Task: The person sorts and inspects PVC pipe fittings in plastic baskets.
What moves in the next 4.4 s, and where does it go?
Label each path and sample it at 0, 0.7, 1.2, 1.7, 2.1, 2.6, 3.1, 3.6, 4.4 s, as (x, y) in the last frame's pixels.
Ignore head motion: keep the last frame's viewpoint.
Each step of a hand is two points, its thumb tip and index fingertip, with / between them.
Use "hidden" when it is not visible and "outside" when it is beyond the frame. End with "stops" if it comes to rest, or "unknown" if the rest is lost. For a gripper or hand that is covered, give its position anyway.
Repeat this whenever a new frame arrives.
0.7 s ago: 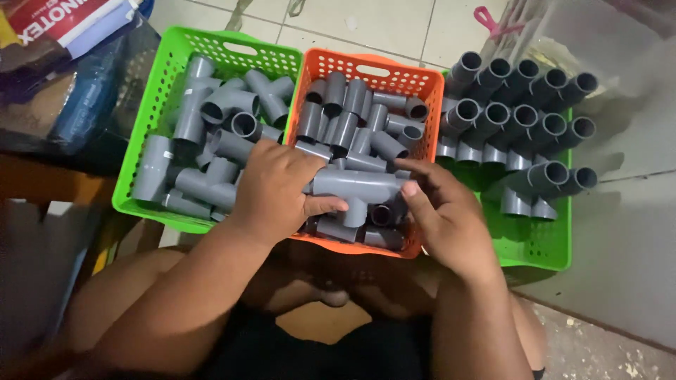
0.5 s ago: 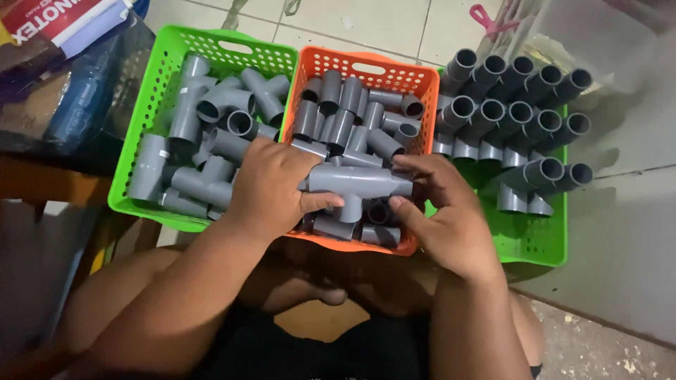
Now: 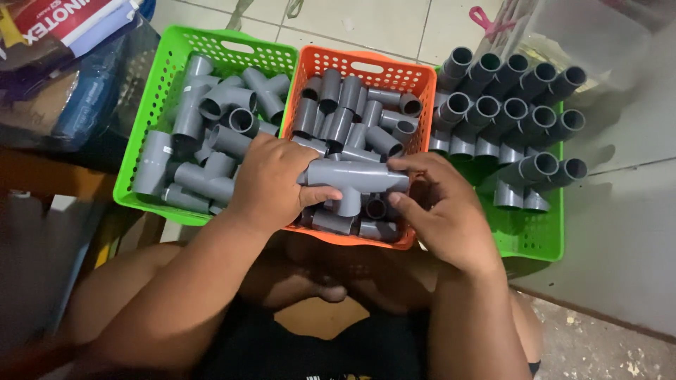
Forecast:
right hand: (396, 197)/(392, 161) (403, 178)/(392, 165) (403, 178)/(391, 166) (403, 179)/(392, 162) (399, 187)/(397, 163) (394, 196)/(398, 162) (391, 199)/(398, 169) (397, 193)/(401, 168) (399, 195)/(404, 163)

